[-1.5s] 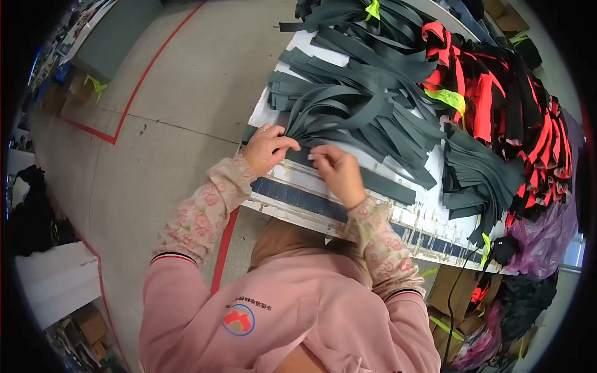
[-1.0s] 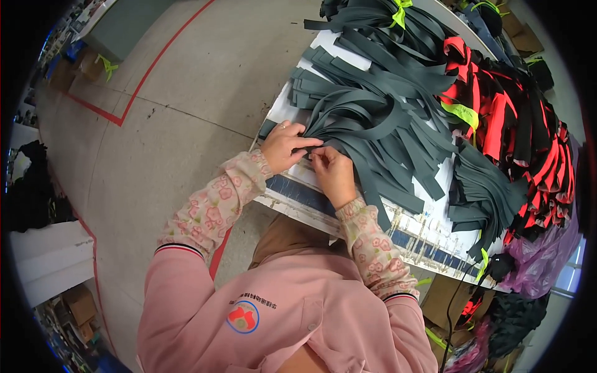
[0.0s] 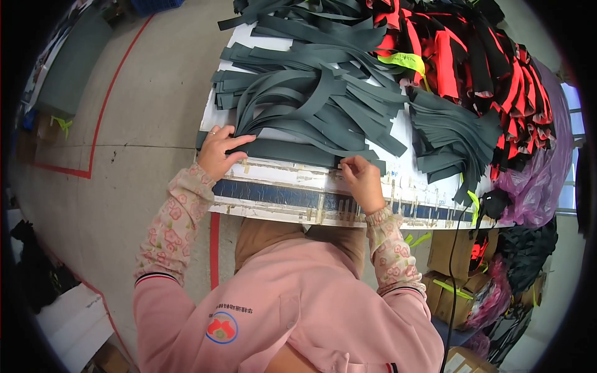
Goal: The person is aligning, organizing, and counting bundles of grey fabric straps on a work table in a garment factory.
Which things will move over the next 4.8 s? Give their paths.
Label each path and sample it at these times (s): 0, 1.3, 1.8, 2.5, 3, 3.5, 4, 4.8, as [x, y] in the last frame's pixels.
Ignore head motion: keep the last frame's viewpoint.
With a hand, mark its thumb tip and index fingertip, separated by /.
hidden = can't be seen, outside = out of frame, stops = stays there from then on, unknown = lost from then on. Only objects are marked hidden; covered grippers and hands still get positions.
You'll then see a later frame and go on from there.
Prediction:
right hand: [344, 166]/[344, 165] [255, 152]/[256, 151] [310, 149]/[308, 151] [343, 167]/[344, 166] [327, 172]/[323, 170] [265, 154]/[263, 148] [257, 155]/[258, 151] [255, 154]/[258, 150]

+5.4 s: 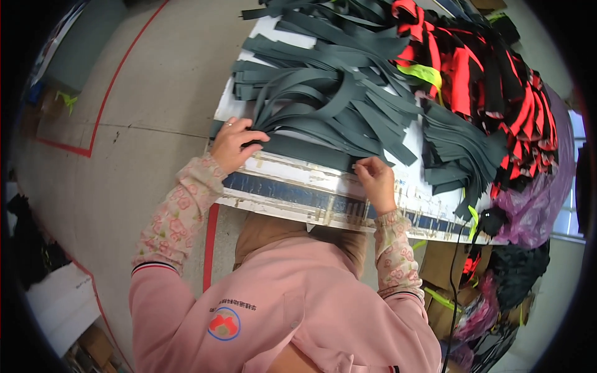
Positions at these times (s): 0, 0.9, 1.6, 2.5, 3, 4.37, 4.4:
right hand: [359, 166]/[358, 166] [330, 181]/[329, 179] [272, 149]/[272, 146] [356, 166]/[356, 164] [355, 173]/[355, 171] [271, 148]/[271, 145] [271, 148]/[271, 144]

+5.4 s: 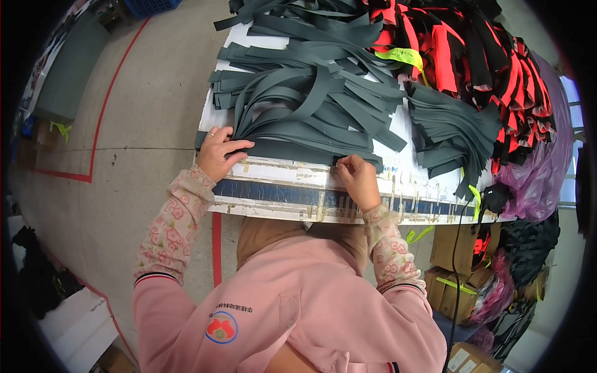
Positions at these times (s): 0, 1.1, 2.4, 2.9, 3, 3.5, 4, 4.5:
right hand: [342, 165]/[344, 164] [255, 155]/[256, 152] [344, 164]/[344, 163] [283, 161]/[282, 153] [266, 150]/[265, 144] [253, 152]/[255, 151] [297, 156]/[294, 156] [341, 166]/[342, 166]

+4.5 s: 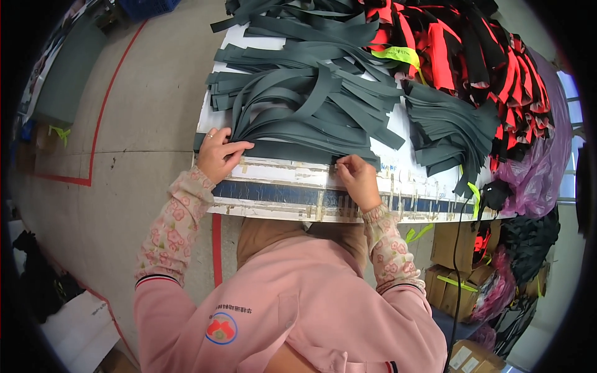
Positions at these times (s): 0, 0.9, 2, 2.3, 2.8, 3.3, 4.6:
bundle of grey fabric straps: [285, 132] [285, 128] [285, 129] [284, 130] [287, 134] [293, 133] [391, 42]
left hand: [240, 153]/[250, 145] [241, 149]/[246, 145] [243, 150]/[249, 147] [237, 153]/[249, 147] [237, 152]/[249, 146] [239, 155]/[246, 148] outside
right hand: [340, 166]/[341, 165] [278, 158]/[279, 144] [295, 154]/[294, 156] [343, 160]/[342, 162] [339, 164]/[340, 163] [353, 170]/[352, 172] [397, 179]/[396, 176]

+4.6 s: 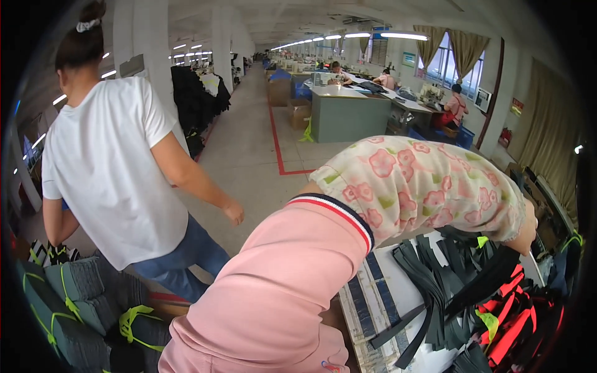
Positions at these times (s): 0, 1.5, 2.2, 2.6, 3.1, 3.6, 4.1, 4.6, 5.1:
bundle of grey fabric straps: [480, 283] [463, 281] [458, 280] [451, 282] [448, 283] [450, 282] [459, 281] [504, 253] [406, 299]
red and black fabric piece: hidden hidden hidden hidden hidden hidden [499, 293] [492, 309] [458, 330]
left hand: [516, 243]/[519, 240] [446, 282]/[451, 280] [445, 284]/[462, 268] [438, 294]/[462, 280] [449, 266]/[458, 259] [469, 288]/[472, 288] [468, 298]/[471, 293] [491, 236]/[502, 233] [388, 275]/[400, 276]
right hand: outside outside [454, 320]/[467, 308] [450, 305]/[467, 284] [440, 310]/[454, 298] [454, 301]/[457, 295] [471, 296]/[481, 289] [506, 280]/[515, 277] [400, 328]/[410, 327]

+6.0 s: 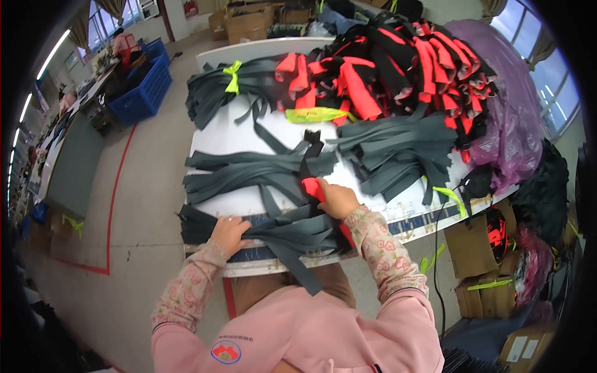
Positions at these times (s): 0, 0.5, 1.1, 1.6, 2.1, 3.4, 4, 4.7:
bundle of grey fabric straps: [266, 231] [263, 229] [268, 240] [266, 235] [260, 233] [262, 234] [283, 226] [264, 228]
red and black fabric piece: [314, 186] [357, 54] [360, 78] [355, 80] stops
left hand: [250, 244]/[248, 230] [252, 245]/[247, 233] [255, 254]/[249, 242] [250, 248]/[249, 235] [254, 248]/[250, 223] [236, 249]/[239, 234] [241, 238]/[246, 223] [244, 242]/[244, 222]
right hand: [322, 207]/[322, 182] [346, 47]/[353, 25] [368, 94]/[369, 72] [285, 151]/[289, 144] [243, 187]/[227, 188] [266, 202]/[273, 193] [259, 181]/[265, 172] [262, 226]/[263, 222]

